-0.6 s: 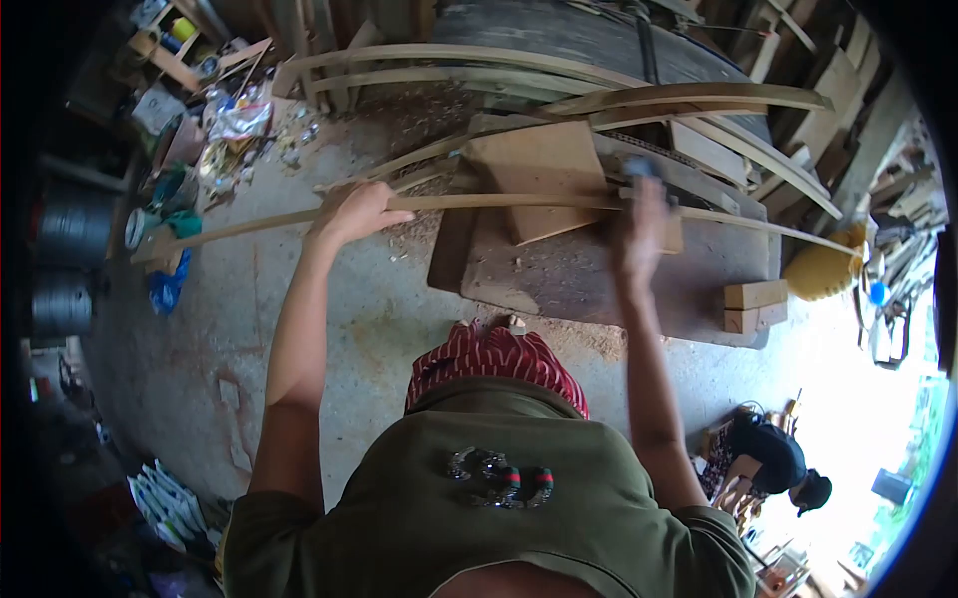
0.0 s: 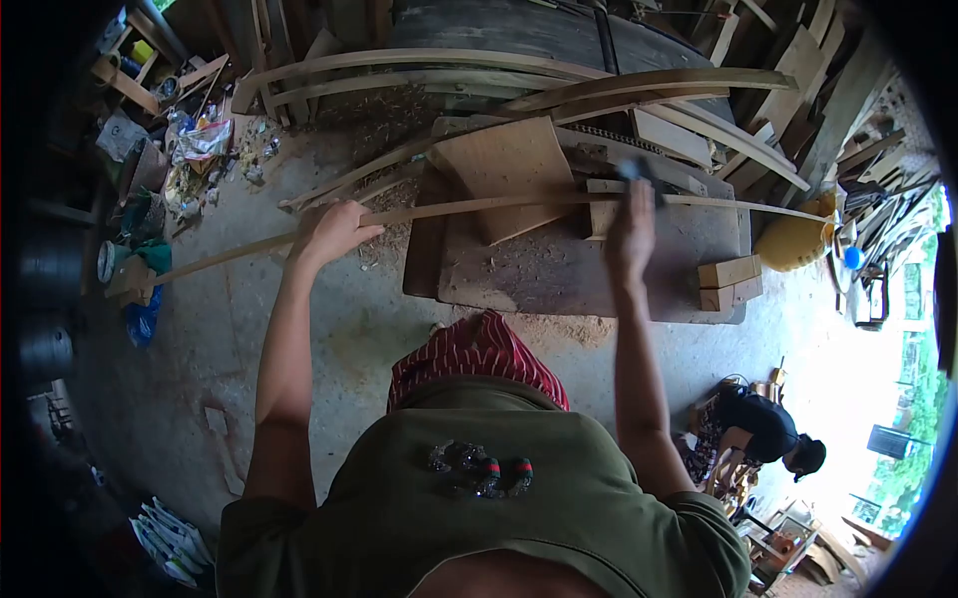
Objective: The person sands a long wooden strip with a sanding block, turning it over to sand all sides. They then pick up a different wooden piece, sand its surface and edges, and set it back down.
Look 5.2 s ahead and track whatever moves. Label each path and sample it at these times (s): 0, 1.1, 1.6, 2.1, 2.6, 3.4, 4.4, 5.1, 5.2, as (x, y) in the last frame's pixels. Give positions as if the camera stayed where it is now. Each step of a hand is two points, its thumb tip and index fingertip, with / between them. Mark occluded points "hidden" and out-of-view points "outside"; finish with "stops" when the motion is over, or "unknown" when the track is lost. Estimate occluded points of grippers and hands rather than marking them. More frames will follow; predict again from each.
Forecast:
long curved wooden strip: (486, 203) (515, 214) (511, 217) (523, 215) (544, 209) (495, 215) (509, 220) (473, 225) (473, 229)
dark sanding block: (639, 178) (655, 174) (676, 186) (683, 185) (684, 179) (551, 218) (463, 218) (521, 196) (594, 188)
left hand: (378, 232)/(364, 230) (381, 252)/(367, 256) (381, 256)/(366, 261) (381, 253)/(366, 260) (382, 250)/(365, 254) (368, 231)/(358, 222) (388, 252)/(377, 227) (394, 252)/(377, 241) (395, 260)/(378, 259)
right hand: (621, 210)/(630, 181) (644, 209)/(644, 179) (669, 216)/(667, 184) (674, 214)/(675, 183) (675, 209)/(678, 176) (565, 253)/(555, 213) (470, 252)/(451, 224) (513, 231)/(504, 204) (581, 219)/(575, 190)

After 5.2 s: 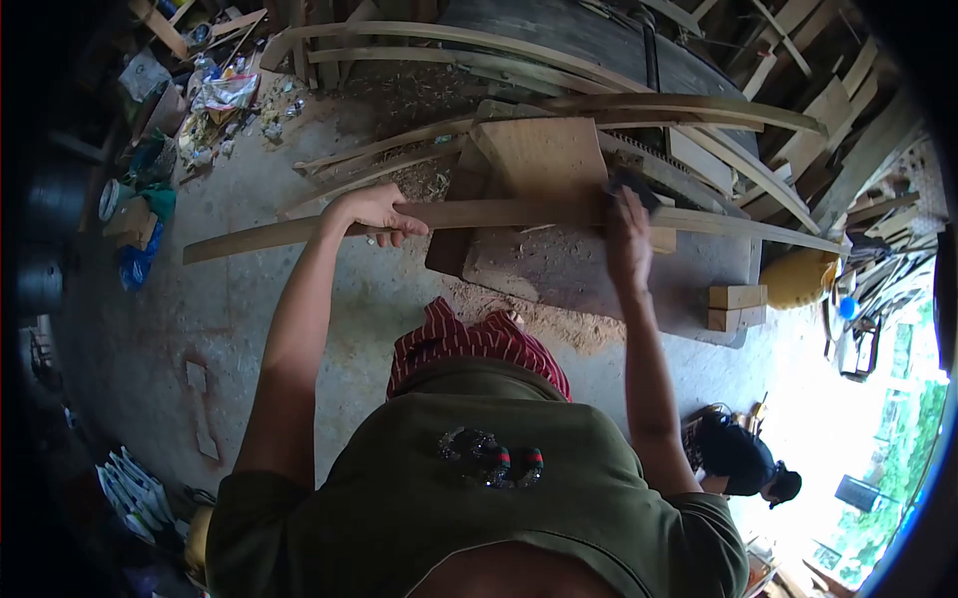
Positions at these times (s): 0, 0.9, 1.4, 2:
long curved wooden strip: (509, 212) (567, 186) (483, 189) (475, 190)
dark sanding block: (630, 193) (532, 172) (615, 177) (428, 167)
left hand: (426, 229)/(406, 227) (429, 191)/(417, 175) (377, 217)/(374, 190) (301, 214)/(297, 202)
right hand: (613, 221)/(612, 192) (528, 209)/(528, 170) (605, 203)/(609, 172) (425, 214)/(407, 182)

